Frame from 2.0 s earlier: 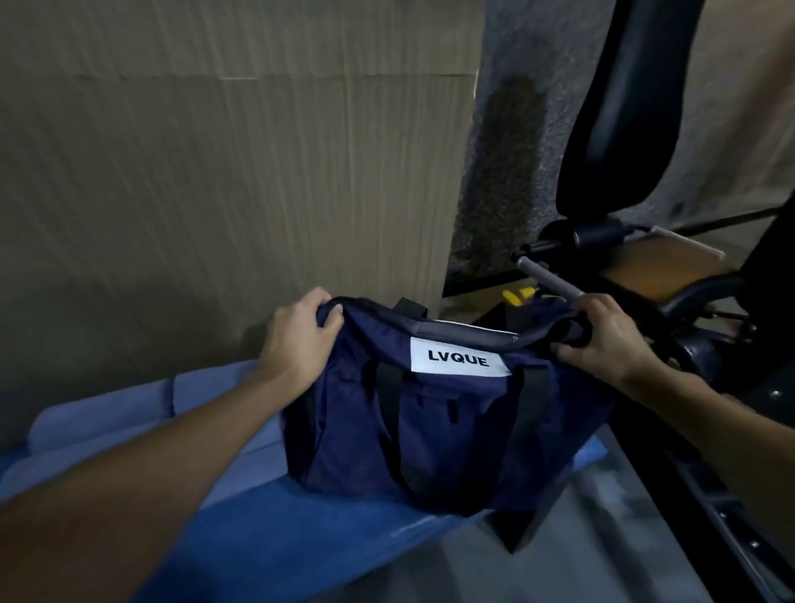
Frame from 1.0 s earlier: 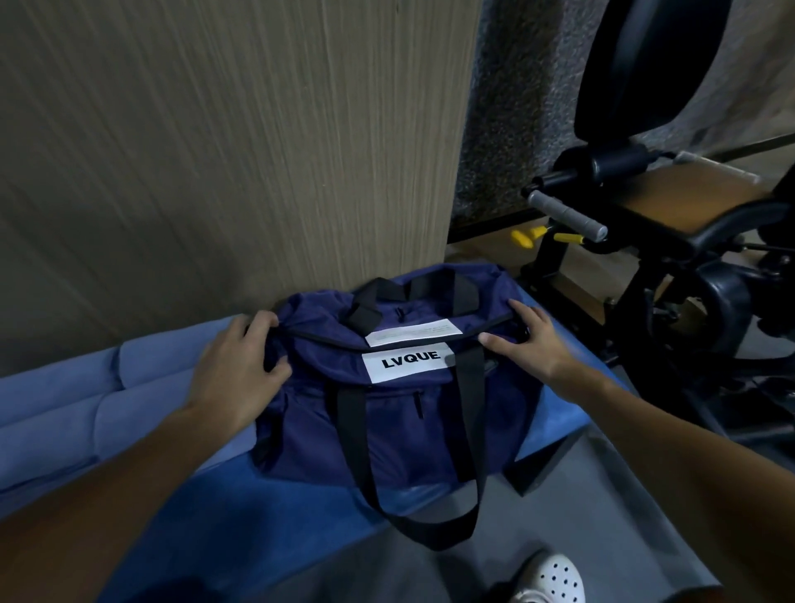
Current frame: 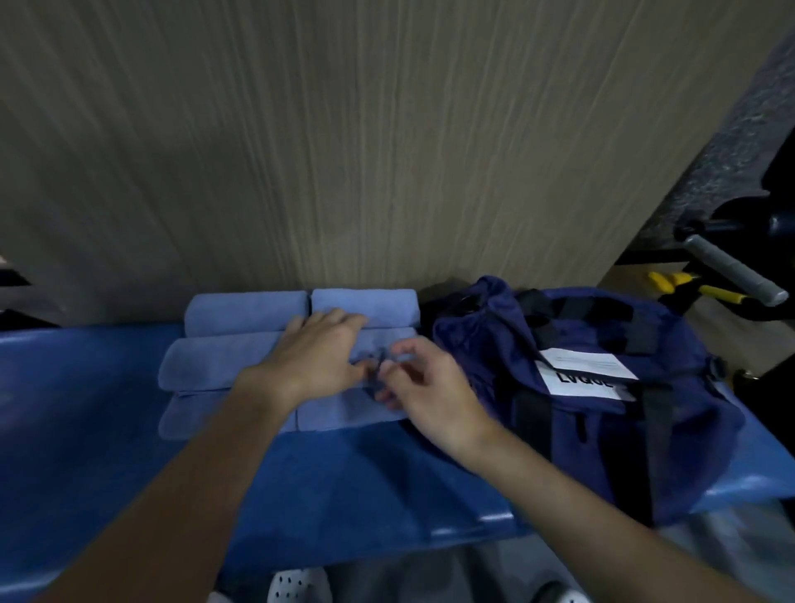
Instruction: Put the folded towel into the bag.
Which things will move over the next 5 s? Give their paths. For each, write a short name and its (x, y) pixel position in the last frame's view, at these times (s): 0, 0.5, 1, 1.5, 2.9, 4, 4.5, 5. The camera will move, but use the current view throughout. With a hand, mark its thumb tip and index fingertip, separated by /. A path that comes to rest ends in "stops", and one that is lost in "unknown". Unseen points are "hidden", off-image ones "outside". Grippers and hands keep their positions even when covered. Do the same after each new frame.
navy duffel bag: (584, 392) (584, 392) (584, 392) (584, 392) (621, 383) stops
folded blue towel: (360, 352) (372, 347) (506, 326) (634, 363) (560, 316) (520, 337) (499, 333) (494, 336)
left hand: (379, 358)/(369, 318) (386, 378)/(363, 352) (503, 297)/(488, 298) (540, 356)/(526, 361) (504, 356)/(518, 261) (513, 361)/(527, 263) (513, 354)/(523, 252) (507, 357)/(531, 260)
right hand: (381, 364)/(384, 363) (391, 394)/(391, 374) (494, 341)/(502, 291) (625, 345)/(679, 293) (522, 315)/(557, 274) (493, 349)/(505, 314) (480, 378)/(492, 317) (474, 358)/(487, 319)

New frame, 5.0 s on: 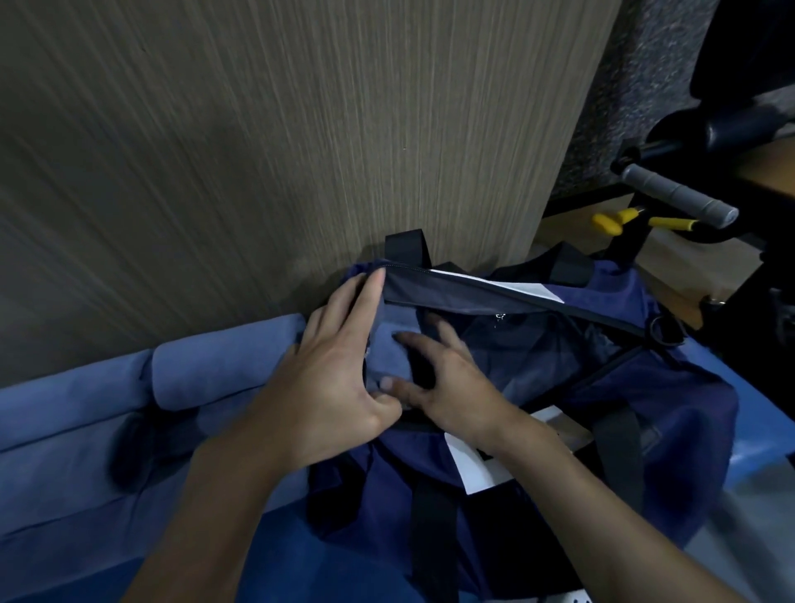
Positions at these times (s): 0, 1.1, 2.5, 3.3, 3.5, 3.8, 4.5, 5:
navy duffel bag: (522, 420) (467, 454) (467, 454) (534, 438) (535, 435) (533, 429) (520, 419) (515, 417)
folded blue towel: (394, 354) (414, 358) stops
folded blue towel: (68, 470) (68, 470) (357, 347) (533, 406) (546, 418) (533, 424) (497, 340) (460, 357)
left hand: (396, 391)/(385, 259) (108, 427)/(153, 382) (322, 390)/(298, 316) (414, 400)/(429, 309) (428, 392)/(424, 290) (423, 378)/(404, 263) (440, 362)/(440, 234) (426, 349)/(430, 221)
right hand: (378, 385)/(395, 327) (189, 440)/(188, 427) (313, 381)/(363, 288) (549, 363)/(527, 352) (533, 411)/(527, 358) (525, 423)/(501, 353) (489, 346)/(496, 275) (460, 355)/(465, 307)

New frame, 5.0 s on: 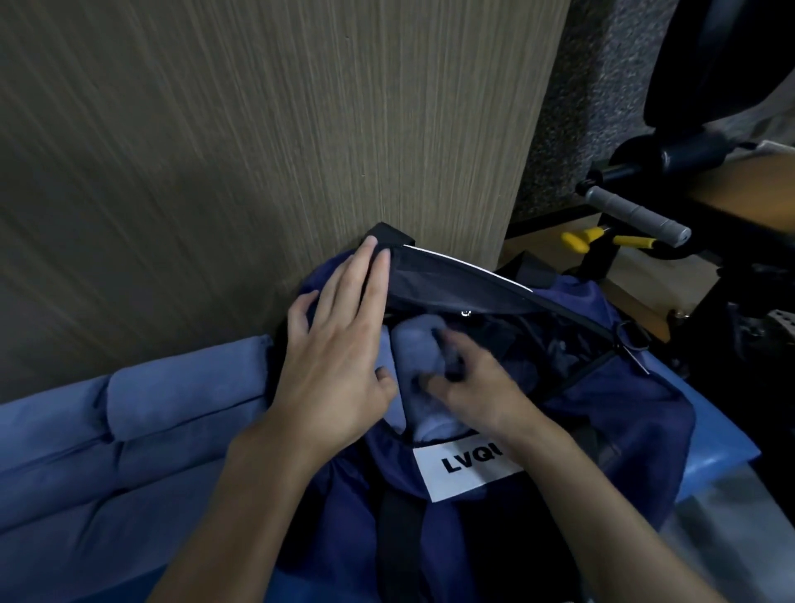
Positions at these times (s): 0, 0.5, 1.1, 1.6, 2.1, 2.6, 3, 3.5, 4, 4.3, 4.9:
navy duffel bag: (478, 435) (479, 440) (477, 438) (480, 438) (479, 446) (481, 419) (481, 419) (481, 419) (481, 419) (481, 419) (438, 451)
folded blue towel: (425, 377) (417, 371) (416, 370) (411, 372) (409, 373) (430, 385) stops
folded blue towel: (188, 387) (188, 387) (188, 387) (188, 387) (188, 387) (188, 387) (187, 385) (229, 384) (231, 330) (386, 347) (597, 417)
left hand: (386, 370)/(382, 246) (384, 384)/(365, 258) (374, 412)/(358, 275) (369, 417)/(354, 279) (372, 424)/(356, 292) (273, 440)/(260, 336) (106, 455)/(95, 390) (88, 464)/(72, 391) (137, 398)/(173, 331) (349, 393)/(361, 353) (528, 460)/(504, 447)
right hand: (422, 375)/(428, 327) (401, 402)/(410, 348) (405, 430)/(400, 359) (391, 429)/(398, 355) (388, 434)/(394, 357) (302, 441)/(300, 443) (151, 399)/(159, 372) (158, 434)/(171, 378) (121, 314)/(188, 283) (337, 351)/(376, 255) (592, 408)/(618, 315)

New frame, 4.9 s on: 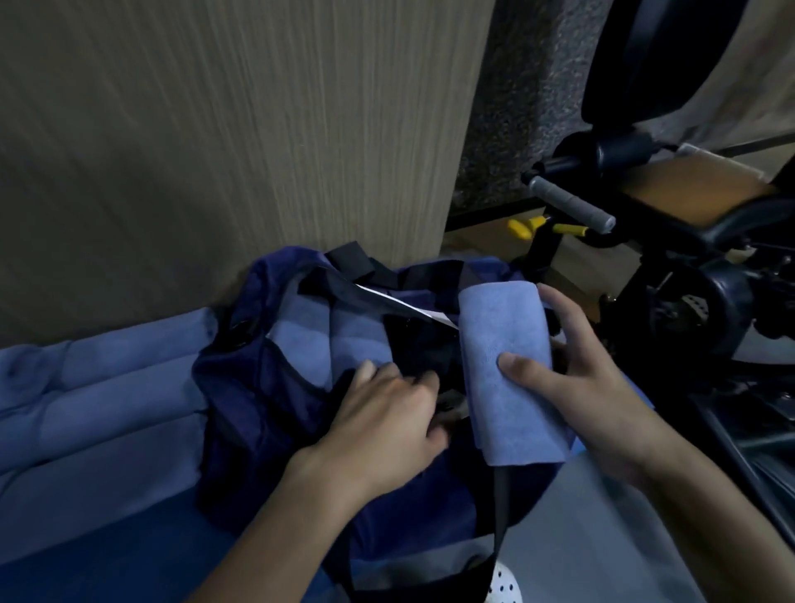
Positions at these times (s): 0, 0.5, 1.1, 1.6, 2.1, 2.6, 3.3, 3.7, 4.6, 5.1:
navy duffel bag: (379, 416) (369, 415) (382, 418) (384, 417) (384, 417) (393, 410) (395, 415) (395, 416) (395, 415) (384, 394)
folded blue towel: (512, 373) (519, 392) (506, 357) (478, 401) (467, 415) (436, 351) (418, 356) (418, 346) (412, 351) (386, 358)
left hand: (452, 413)/(431, 403) (458, 427)/(433, 390) (406, 379)/(436, 380) (394, 372)/(405, 284) (367, 335)/(386, 260) (369, 319)/(351, 228) (373, 311)/(348, 225) (370, 303)/(345, 218) (374, 345)/(341, 235) (284, 348)/(304, 299)
right hand: (500, 359)/(528, 279) (514, 376)/(504, 294) (507, 330)/(499, 267) (458, 375)/(443, 310) (443, 390)/(424, 333) (424, 317)/(445, 282) (400, 403)/(404, 328) (395, 396)/(407, 319) (408, 399)/(404, 319) (359, 379)/(361, 350)

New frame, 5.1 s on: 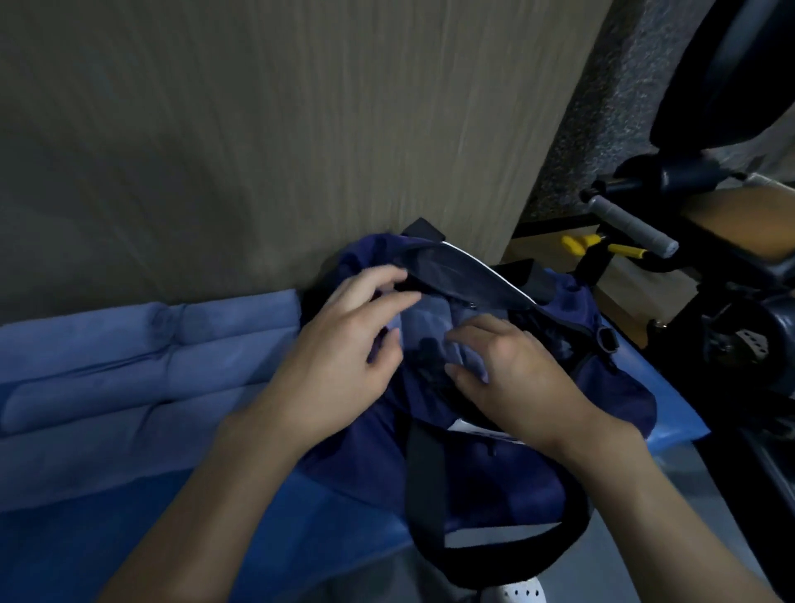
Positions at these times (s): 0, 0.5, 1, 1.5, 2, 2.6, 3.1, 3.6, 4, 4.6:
navy duffel bag: (478, 398) (478, 398) (478, 398) (478, 398) (478, 398) (452, 402) (461, 400) (465, 401) (473, 400) (473, 397)
folded blue towel: (84, 339) (84, 339) (99, 337) (121, 312) (415, 369) (486, 377) (524, 356) (548, 354) (562, 363) (559, 337)
left hand: (395, 327)/(416, 287) (113, 367)/(129, 334) (83, 368)/(101, 332) (76, 322)/(86, 272) (448, 359)/(451, 305) (540, 354)/(511, 345) (564, 330)/(535, 331) (583, 338)/(553, 323) (593, 334)/(559, 329) (575, 325)/(540, 306)
right hand: (446, 364)/(445, 339) (146, 340)/(167, 321) (111, 328)/(129, 323) (129, 304)/(131, 268) (451, 306)/(451, 250) (558, 352)/(553, 318) (582, 400)/(600, 292) (584, 414)/(611, 288) (582, 415)/(621, 282) (577, 407)/(634, 269)

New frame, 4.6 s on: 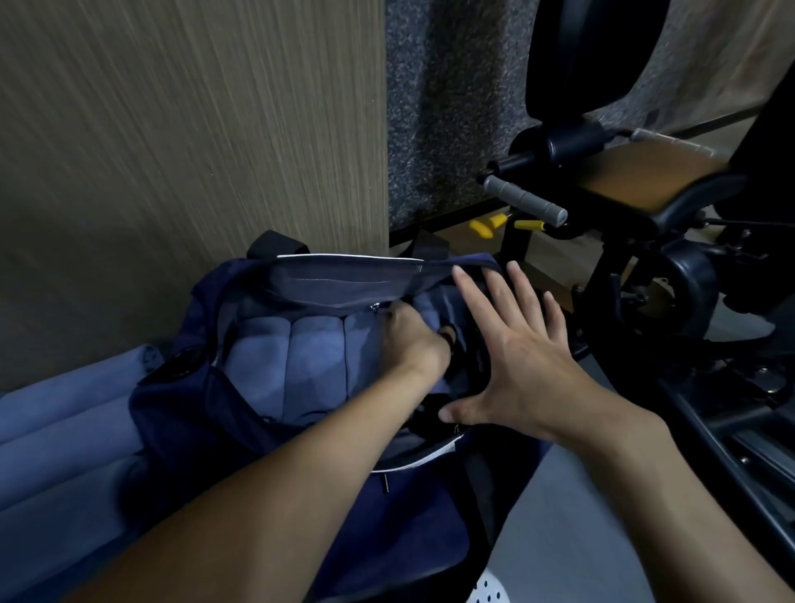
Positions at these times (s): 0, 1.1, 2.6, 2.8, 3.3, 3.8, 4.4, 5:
navy duffel bag: (342, 429) (342, 429) (350, 430) (351, 430) (365, 404) stops
folded blue towel: (441, 336) (434, 344) (433, 354) (433, 352) (441, 347) stops
folded blue towel: (62, 520) (62, 520) (62, 520) (62, 520) (43, 534) (24, 549) outside (226, 399)
left hand: (447, 322)/(414, 308) (463, 375)/(460, 312) (438, 398)/(450, 343) (426, 397)/(439, 353) (83, 421)/(127, 399) outside outside (163, 359)/(182, 327)
right hand: (435, 420)/(458, 259) (432, 420)/(461, 259) (445, 413)/(472, 268) (441, 406)/(466, 278) (155, 425)/(157, 405) (6, 544)/(40, 497) outside (137, 407)/(233, 259)

